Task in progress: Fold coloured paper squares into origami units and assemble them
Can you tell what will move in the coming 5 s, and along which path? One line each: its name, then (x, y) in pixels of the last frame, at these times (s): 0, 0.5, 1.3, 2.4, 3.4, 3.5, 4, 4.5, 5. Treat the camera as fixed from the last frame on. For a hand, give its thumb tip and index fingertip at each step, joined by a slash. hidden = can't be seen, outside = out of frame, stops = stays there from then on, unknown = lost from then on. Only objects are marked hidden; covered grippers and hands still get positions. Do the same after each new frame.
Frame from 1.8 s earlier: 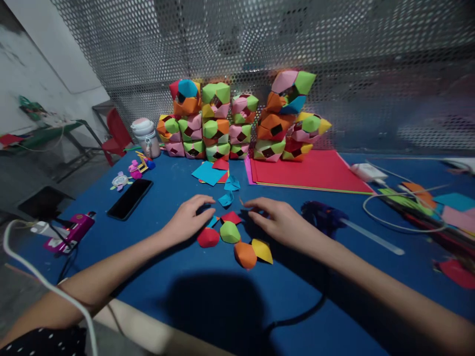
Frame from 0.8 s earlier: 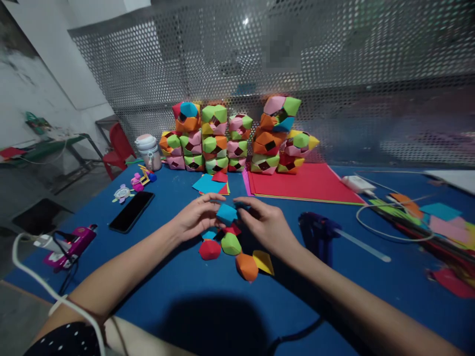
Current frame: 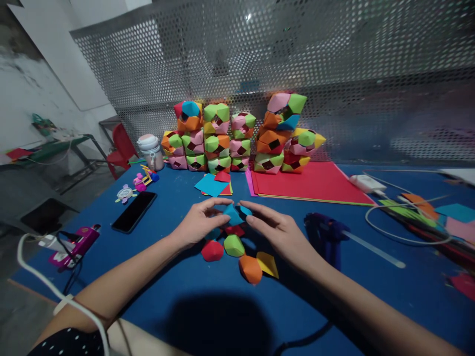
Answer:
blue folded paper unit: (232, 214) (234, 216) (237, 218) (231, 224) (231, 218) (232, 218) (218, 224) (219, 225) (218, 213)
blue folded paper unit: (246, 211) (246, 224) (250, 222) (248, 224) (255, 214) (255, 215) (252, 220) (251, 220) (258, 217)
left hand: (232, 218)/(233, 203) (239, 229)/(239, 208) (236, 228)/(235, 210) (232, 212)/(231, 213) (227, 219)/(230, 204) (226, 216)/(230, 202) (220, 225)/(229, 210) (224, 228)/(240, 202) (223, 201)/(227, 196)
right hand: (247, 218)/(238, 203) (249, 234)/(239, 217) (253, 230)/(243, 214) (247, 230)/(241, 218) (252, 221)/(248, 212) (252, 221)/(247, 212) (250, 225)/(246, 215) (251, 226)/(246, 214) (258, 223)/(255, 209)

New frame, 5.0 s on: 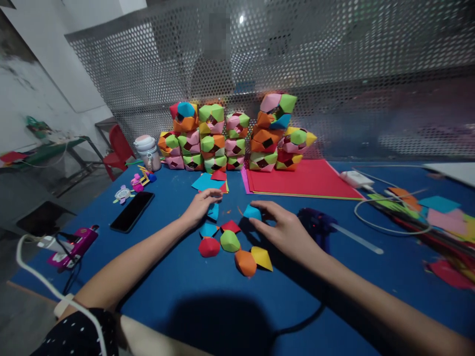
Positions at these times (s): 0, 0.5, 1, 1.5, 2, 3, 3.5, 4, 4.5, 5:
blue folded paper unit: (214, 211) (211, 217) (196, 270) (208, 299) stops
blue folded paper unit: (252, 213) (264, 229) (265, 230) (262, 230) (265, 229) (265, 229) (265, 229) (265, 229) hidden hidden
red, green and blue origami assembly: (220, 237) (220, 237) (220, 237) (220, 237) (223, 235) (227, 232) (219, 231) (217, 222) stops
left hand: (219, 199)/(222, 194) (212, 208)/(218, 202) (207, 248)/(218, 255) (218, 278)/(229, 278) (215, 251)/(222, 225) (228, 252)/(237, 218) (212, 242)/(220, 223) (205, 233)/(213, 211) (204, 236)/(211, 210) (207, 237)/(213, 209)
right hand: (252, 218)/(249, 205) (266, 237)/(262, 220) (268, 236)/(264, 222) (271, 236)/(263, 223) (256, 269)/(246, 251) (259, 257)/(250, 239) (231, 241)/(224, 221) (236, 241)/(229, 212) stops

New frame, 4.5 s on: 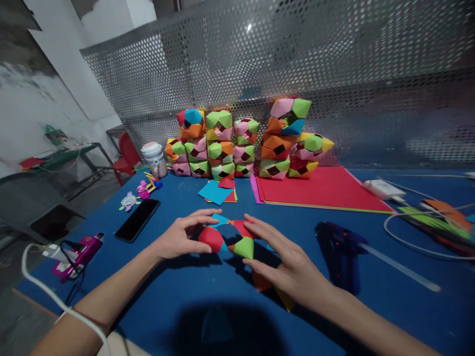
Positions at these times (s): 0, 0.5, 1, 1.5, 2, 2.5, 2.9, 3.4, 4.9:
red, green and blue origami assembly: (226, 236) (228, 236) (228, 237) (228, 241) (229, 242) (231, 241) (232, 238) (232, 238) (217, 227)
left hand: (213, 253)/(221, 223) (215, 253)/(222, 222) (217, 258)/(224, 225) (217, 254)/(226, 227) (216, 252)/(225, 228) (223, 252)/(229, 229) (227, 252)/(231, 227) (229, 249)/(230, 228) (219, 235)/(211, 210)
right hand: (251, 258)/(244, 224) (250, 258)/(242, 226) (251, 257)/(242, 228) (248, 257)/(239, 225) (249, 256)/(238, 227) (247, 252)/(240, 225) (246, 252)/(241, 224) (243, 248)/(239, 225) (293, 304)/(249, 266)

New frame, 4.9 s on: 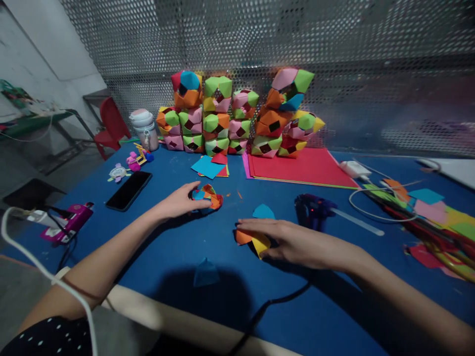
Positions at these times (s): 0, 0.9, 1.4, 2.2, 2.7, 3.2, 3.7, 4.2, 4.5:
blue folded paper unit: (263, 212) (263, 212) (263, 212) (263, 212) (265, 208) (261, 213) (253, 221) (250, 227) (252, 225)
red, green and blue origami assembly: (208, 197) (209, 195) (207, 196) (204, 190) (198, 189) stops
joined orange and yellow origami units: (252, 240) (248, 237) (249, 239) (226, 222) (226, 222) (231, 222) (221, 217) (228, 225) (228, 223)
left hand: (210, 203)/(202, 182) (214, 209)/(201, 176) (204, 203)/(204, 181) (205, 200)/(202, 171) (195, 196)/(196, 178) (234, 244)/(244, 227) (224, 229)/(234, 205) (233, 239)/(239, 219) (228, 238)/(237, 219)
right hand: (269, 254)/(236, 227) (267, 250)/(233, 227) (266, 252)/(233, 229) (229, 241)/(224, 208) (272, 217)/(260, 202) (260, 216)/(257, 207) (257, 218)/(251, 214) (253, 233)/(247, 221) (255, 231)/(249, 219)

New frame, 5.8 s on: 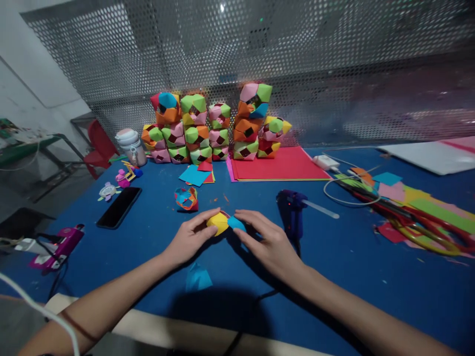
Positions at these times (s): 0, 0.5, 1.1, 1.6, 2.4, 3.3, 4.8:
blue folded paper unit: (236, 224) (233, 227) (221, 228) (219, 227) (220, 220) stops
joined orange and yellow origami units: (218, 222) (219, 224) (209, 223) (210, 215) stops
red-topped stack of coloured sheets: (276, 166) (276, 166) (276, 166) (276, 166) (276, 166) (274, 156) (272, 155)
left hand: (218, 228)/(222, 211) (219, 234)/(222, 218) (209, 232)/(217, 216) (215, 212)/(223, 203) (238, 176)/(240, 175) (236, 163)/(237, 169) (241, 175)/(244, 168)
right hand: (238, 231)/(233, 218) (236, 234)/(227, 219) (230, 233)/(222, 222) (336, 196)/(311, 186) (284, 173)/(280, 171) (273, 176)/(269, 179) (266, 173)/(268, 176)

